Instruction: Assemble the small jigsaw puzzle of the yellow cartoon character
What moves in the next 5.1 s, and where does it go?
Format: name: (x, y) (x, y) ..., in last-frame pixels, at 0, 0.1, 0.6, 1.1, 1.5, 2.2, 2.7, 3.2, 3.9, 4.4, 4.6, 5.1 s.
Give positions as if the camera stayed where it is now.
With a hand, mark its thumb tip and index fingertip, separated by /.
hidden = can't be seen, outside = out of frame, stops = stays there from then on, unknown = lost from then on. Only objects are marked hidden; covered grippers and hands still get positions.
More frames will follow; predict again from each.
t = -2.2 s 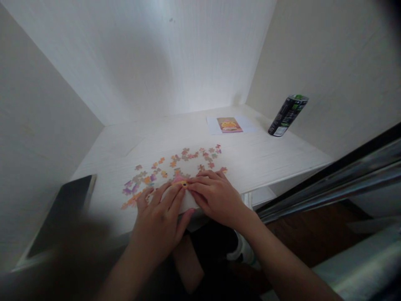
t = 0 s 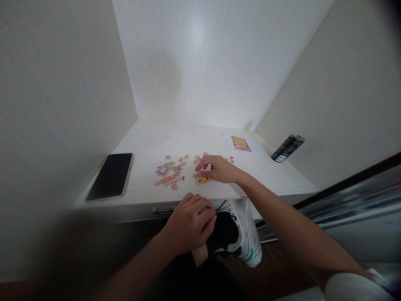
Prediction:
small grayish puzzle piece: hidden hidden hidden hidden hidden hidden (186, 166) (210, 172) (208, 170) (189, 175) (190, 174) (193, 178)
left hand: (214, 216)/(214, 218) (209, 209)/(210, 209) (205, 203)/(204, 188) (192, 194)/(196, 185) (163, 181)/(163, 177) (157, 179)/(159, 175) (177, 179)/(177, 173) (212, 203)/(207, 182) (211, 204)/(207, 183) (191, 180)/(189, 174) (190, 179)/(190, 174) (193, 180)/(196, 181)
right hand: (200, 176)/(197, 173) (203, 178)/(199, 176) (207, 195)/(201, 183) (205, 199)/(201, 182) (203, 188)/(201, 177) (187, 162)/(183, 164) (191, 166)/(184, 163) (213, 172)/(209, 173) (211, 173)/(208, 172) (189, 175)/(191, 174) (195, 173)/(195, 174) (204, 192)/(198, 182)

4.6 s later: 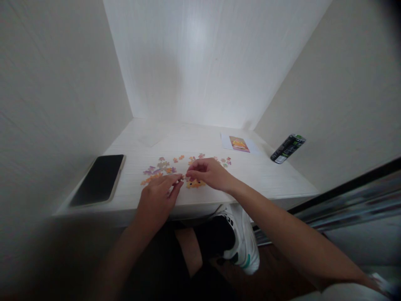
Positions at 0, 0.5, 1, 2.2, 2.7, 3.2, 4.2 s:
left hand: (182, 183)/(183, 177) (186, 184)/(190, 184) (186, 184)/(186, 186) (135, 169)/(140, 160) (154, 184)/(155, 173) (153, 182)/(153, 183) (172, 196)/(175, 182)
right hand: (187, 176)/(189, 177) (197, 197)/(192, 186) (199, 196)/(192, 185) (198, 196)/(192, 187) (198, 196)/(192, 187) (182, 170)/(178, 168) (184, 157)/(178, 156)

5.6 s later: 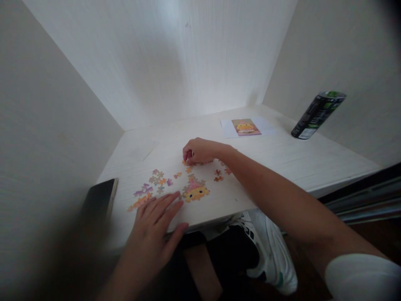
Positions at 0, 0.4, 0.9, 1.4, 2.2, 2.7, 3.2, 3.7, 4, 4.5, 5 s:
assembled puzzle section with yellow face: (195, 191) (195, 191) (195, 191) (190, 191) (187, 189) (184, 189) (184, 190) (188, 191) (187, 192) stops
small pinkish-gray puzzle piece: hidden hidden (204, 145) (192, 165) (189, 171) (187, 178) (188, 179) (197, 184) stops
left hand: (182, 225)/(185, 204) (190, 228)/(191, 200) (191, 227)/(188, 198) (191, 225)/(188, 199) (191, 226)/(186, 199) (190, 226)/(187, 200) (189, 226)/(186, 200) (189, 229)/(187, 200) (189, 228)/(189, 202) (188, 224)/(190, 202) (246, 283)/(237, 269)
right hand: (190, 163)/(187, 163) (192, 161)/(183, 160) (205, 146)/(202, 145) (197, 167)/(190, 164) (194, 173)/(189, 174) (191, 177)/(187, 180) (189, 180)/(189, 177) (188, 172)/(192, 168) (193, 162)/(196, 158) (197, 138)/(204, 140) (194, 137)/(205, 141)

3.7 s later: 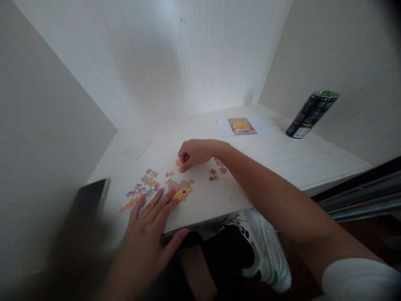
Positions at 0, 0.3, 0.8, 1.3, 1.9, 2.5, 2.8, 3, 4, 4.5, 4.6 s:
left hand: (182, 230)/(181, 200) (182, 229)/(183, 202) (181, 226)/(183, 203) (240, 284)/(231, 270) (238, 265)/(234, 259) (252, 287)/(242, 264) (239, 265)/(234, 263) (240, 257)/(236, 255) (244, 273)/(239, 254) stops
right hand: (183, 172)/(186, 167) (188, 161)/(191, 157) (192, 137)/(199, 139) (189, 136)/(200, 140) (194, 143)/(202, 144) (204, 160)/(202, 151) (212, 158)/(209, 150) (223, 158)/(223, 151) (219, 157)/(216, 155) (218, 160)/(219, 156) (217, 160)/(220, 156)

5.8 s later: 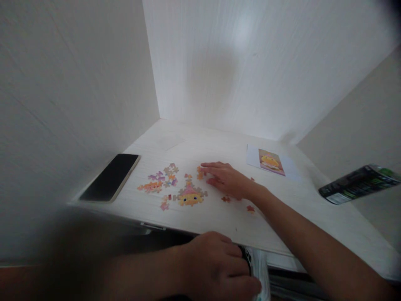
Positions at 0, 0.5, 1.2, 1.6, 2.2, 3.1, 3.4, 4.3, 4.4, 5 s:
yellow-orange puzzle piece: (200, 176) (200, 176) (205, 176) (208, 176) (207, 183) (207, 189) (211, 177) (213, 160) (213, 160) (210, 165)
yellow-orange puzzle piece: (199, 170) hidden hidden (201, 176) (191, 176) (199, 189) (197, 177) (204, 158) (203, 157) (202, 161)
left hand: (253, 300)/(254, 289) (232, 235)/(236, 234) (206, 178)/(202, 177) (203, 178)/(201, 178) (192, 178)/(193, 177) (192, 197)/(199, 199) (197, 182)/(202, 179) (211, 161)/(205, 153) (211, 161)/(204, 152) (212, 163)/(205, 159)
right hand: (210, 179)/(200, 172) (211, 180)/(203, 172) (208, 179)/(202, 178) (215, 180)/(209, 179) (209, 189)/(208, 184) (210, 192)/(210, 185) (212, 183)/(211, 177) (217, 162)/(218, 160) (218, 162)/(218, 159) (214, 163)/(212, 161)

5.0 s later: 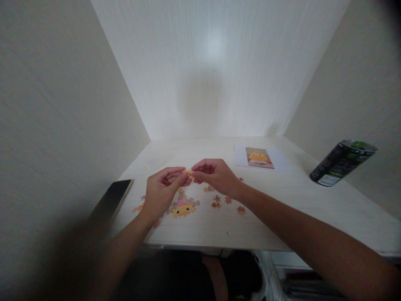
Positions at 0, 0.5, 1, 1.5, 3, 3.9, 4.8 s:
yellow-orange puzzle piece: (192, 176) (199, 206) (198, 211) (195, 215) (194, 215) (194, 215) (196, 204)
yellow-orange puzzle piece: (187, 173) (189, 196) hidden hidden hidden hidden (191, 192)
left hand: (189, 175)/(186, 171) (188, 199)/(192, 198) (191, 190)/(195, 189) (192, 190)/(194, 189) (192, 190)/(195, 188) (192, 189)/(195, 188) (192, 190)/(192, 190)
right hand: (191, 174)/(192, 172) (198, 208)/(201, 205) (199, 209)/(200, 208) (197, 211)/(196, 210) (195, 223)/(195, 213) (196, 223)/(195, 214) (203, 204)/(199, 202)

